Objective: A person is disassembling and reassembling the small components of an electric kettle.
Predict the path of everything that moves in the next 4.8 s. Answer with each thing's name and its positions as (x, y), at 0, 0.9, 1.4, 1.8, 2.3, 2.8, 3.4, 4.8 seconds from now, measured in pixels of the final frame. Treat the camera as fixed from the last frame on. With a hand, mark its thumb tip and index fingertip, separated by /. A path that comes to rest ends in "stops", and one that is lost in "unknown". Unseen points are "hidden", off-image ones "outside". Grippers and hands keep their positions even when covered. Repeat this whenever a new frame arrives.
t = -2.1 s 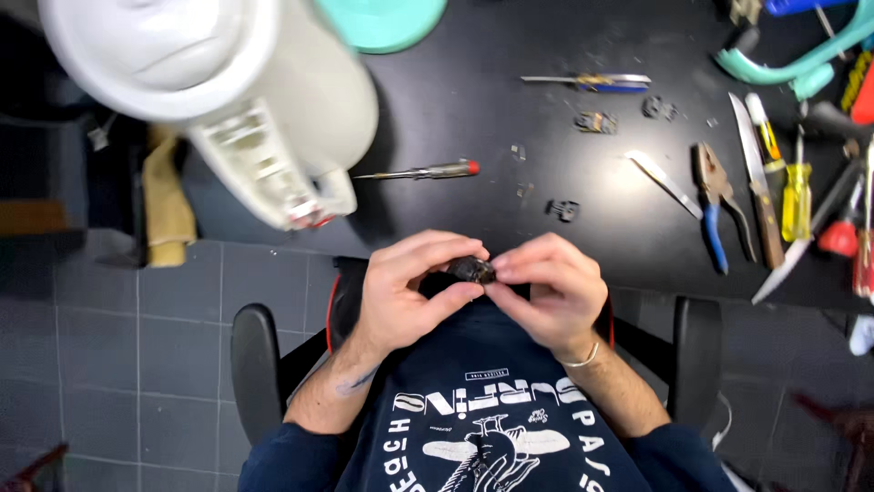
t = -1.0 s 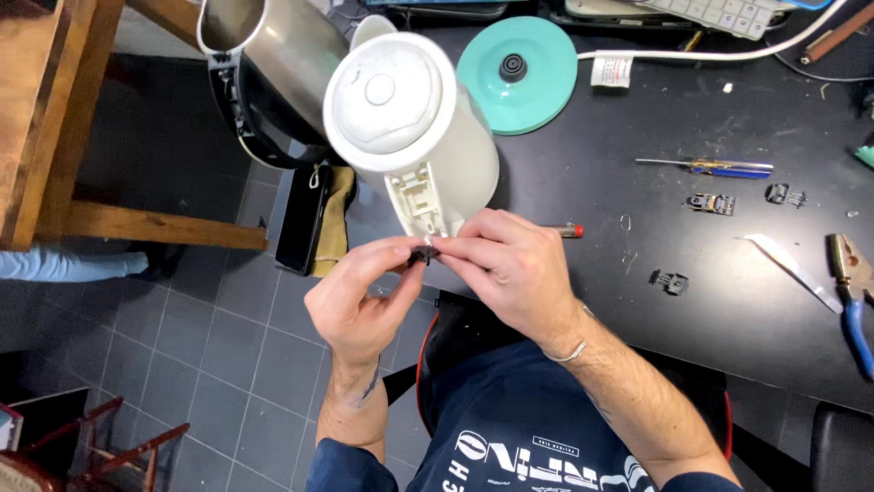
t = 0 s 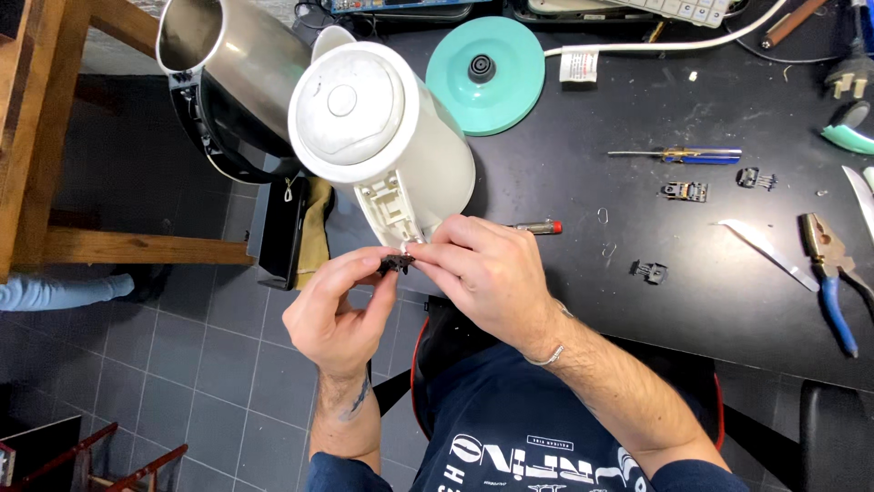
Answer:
black kettle switch with metal contacts: (396, 262) (405, 263) (410, 266) (408, 264) (409, 276) (433, 268) (421, 271) (407, 277)
left hand: (395, 265)/(377, 260) (403, 263)/(398, 267) (402, 271)/(405, 276) (403, 266)/(401, 268) (395, 276)/(380, 267) (400, 261)/(400, 261) stops
right hand: (416, 252)/(417, 257) (420, 250)/(418, 255) (419, 252)/(419, 257) (420, 254)/(417, 257) (415, 282)/(406, 272) (439, 275)/(443, 261) (425, 278)/(427, 266) (405, 275)/(398, 275)

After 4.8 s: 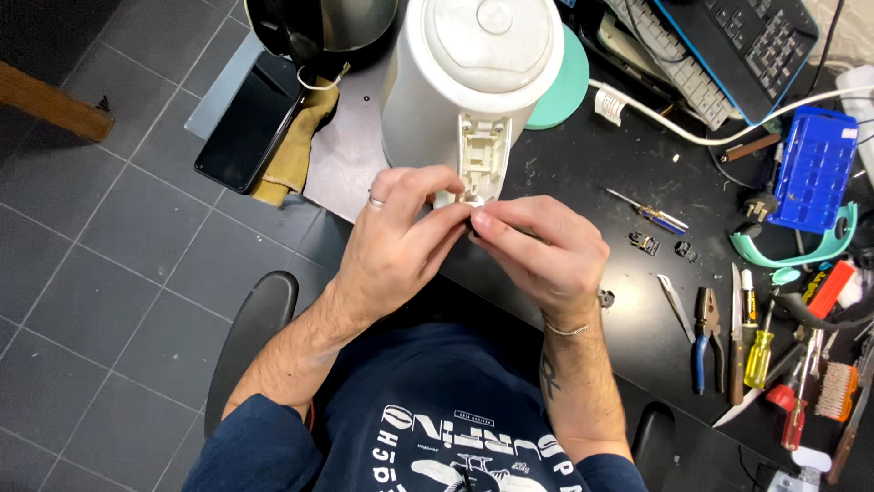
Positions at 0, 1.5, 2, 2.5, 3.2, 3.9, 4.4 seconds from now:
white electric kettle: (467, 79) (504, 74) (554, 60) (585, 35) outside outside outside
black kettle switch with metal contacts: (474, 227) (380, 69) outside outside outside outside outside
left hand: (467, 219)/(468, 208) (422, 110)/(400, 71) (482, 21)/outside (493, 4)/outside outside outside outside

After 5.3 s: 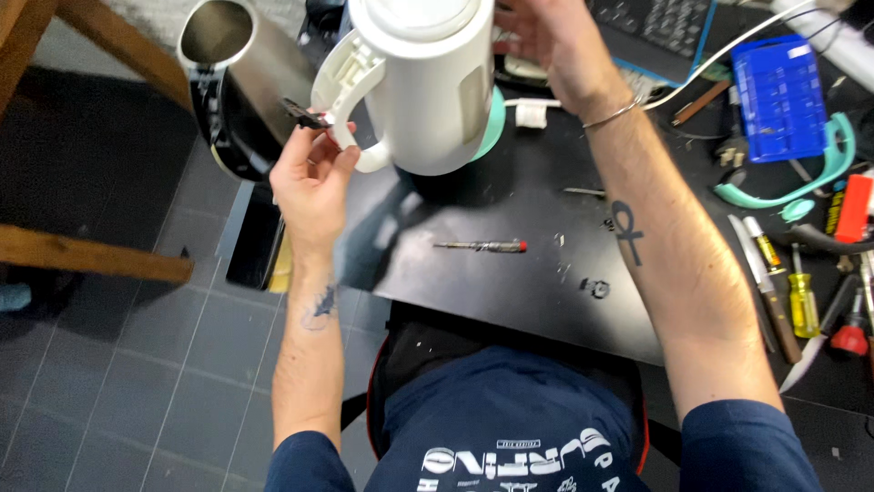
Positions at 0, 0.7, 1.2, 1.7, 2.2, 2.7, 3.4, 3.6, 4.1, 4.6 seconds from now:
white electric kettle: (421, 79) (358, 149) (365, 147) (359, 141) stops
black kettle switch with metal contacts: (303, 115) (338, 262) (381, 245) (369, 243) (362, 249) (359, 248) (364, 247) (361, 247) (353, 269) (536, 299)
left hand: (356, 149)/(337, 119) (372, 258)/(343, 256) (400, 247)/(354, 238) (376, 247)/(360, 229) (369, 248)/(362, 238) (366, 248)/(358, 238) (377, 252)/(363, 234) (371, 244)/(363, 236) (367, 278)/(341, 256) (537, 304)/(539, 281)
right hand: outside (385, 80)/(349, 74) (408, 72)/(386, 60) (381, 242)/(376, 230) (371, 235)/(378, 237) (368, 235)/(378, 236) (366, 233)/(380, 234) (363, 235)/(378, 235) (393, 240)/(386, 219) (550, 310)/(553, 290)

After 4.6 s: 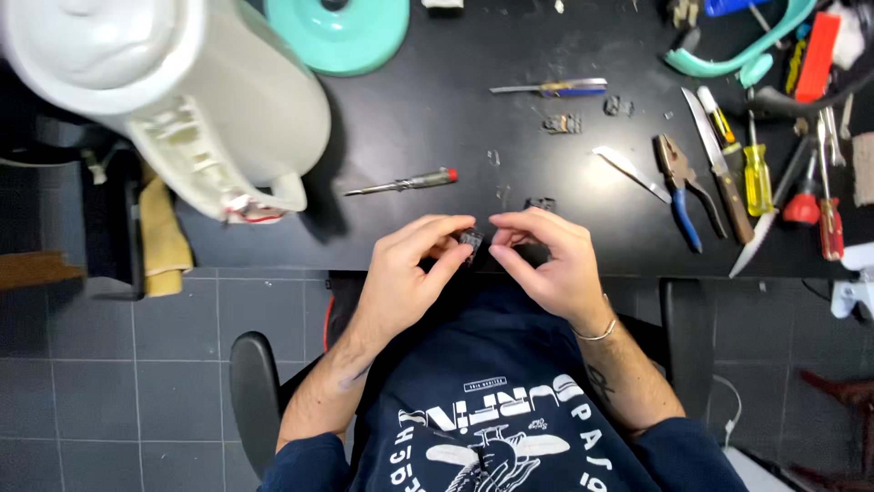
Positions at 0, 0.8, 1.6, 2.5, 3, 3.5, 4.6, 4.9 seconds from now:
black kettle switch with metal contacts: (467, 242) (500, 227) (506, 221) stops
black plastic switch rocker: (541, 205) (547, 205) (563, 247) (546, 249) (542, 253) (529, 247) (523, 234) (521, 235)
left hand: (469, 247)/(467, 220) (508, 242)/(510, 195) (550, 250)/(551, 240) (542, 248)/(541, 241) (537, 246)/(539, 245) (520, 244)/(524, 243) (514, 232)/(514, 224) (512, 232)/(514, 224)
right hand: (487, 250)/(486, 226) (553, 219)/(562, 185) (553, 259)/(559, 232) (541, 240)/(547, 243) (539, 247)/(544, 252) (523, 256)/(531, 240) (520, 239)/(532, 234) (521, 241)/(532, 235)

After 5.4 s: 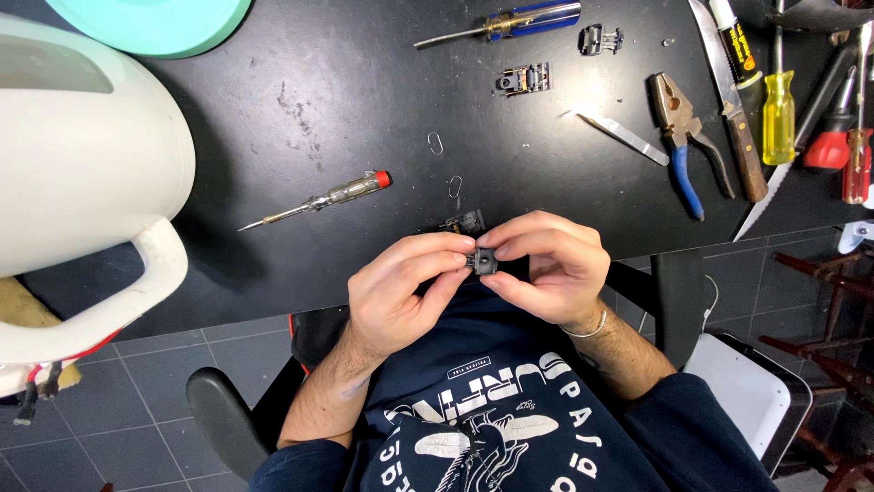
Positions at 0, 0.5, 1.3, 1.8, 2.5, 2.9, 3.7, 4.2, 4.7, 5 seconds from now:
black plastic switch rocker: (482, 261) (482, 262) (480, 259) (479, 259) (466, 236) (504, 225) (552, 189) (539, 187) (539, 190) (532, 190)
left hand: (468, 262)/(470, 255) (470, 262)/(472, 257) (469, 258)/(475, 249) (470, 257)/(470, 247) (456, 242)/(456, 240) (494, 233)/(500, 235) (549, 200)/(550, 190) (532, 200)/(534, 187) (530, 200)/(536, 176) (483, 222)/(487, 189)
right hand: (475, 272)/(494, 258) (474, 271)/(494, 259) (473, 267)/(490, 260) (473, 267)/(491, 260) (502, 240)/(519, 232) (599, 208)/(602, 220) (605, 206)/(611, 220) (594, 207)/(601, 219) (589, 205)/(597, 217) (582, 202)/(595, 212)

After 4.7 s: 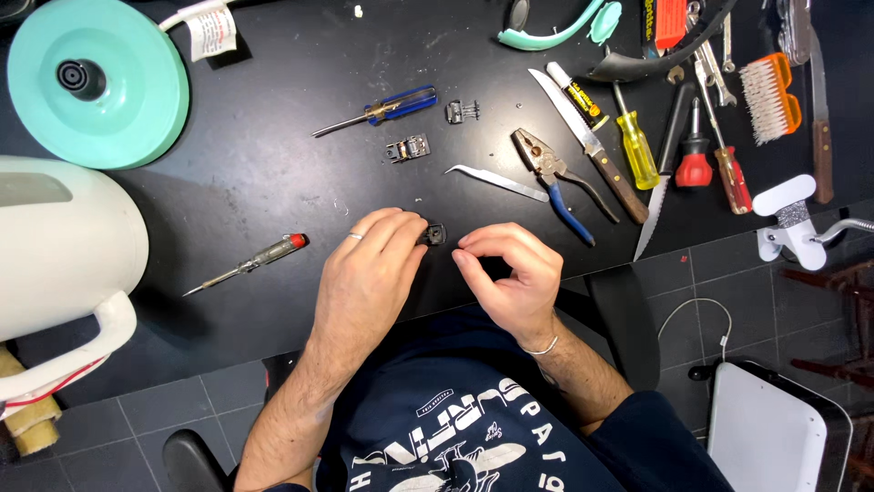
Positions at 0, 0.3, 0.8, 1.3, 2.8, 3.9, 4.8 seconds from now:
left hand: (422, 245)/(422, 224) (372, 268)/(360, 239) (369, 284)/(353, 259) (369, 284)/(354, 257) (367, 285)/(355, 258) (362, 284)/(353, 267) (365, 286)/(355, 267)
right hand: (455, 243)/(463, 252) (451, 241)/(460, 248) (450, 236)/(456, 241) (434, 246)/(442, 248) (429, 247)/(429, 229) (490, 130)/(486, 102) (489, 127)/(486, 112)

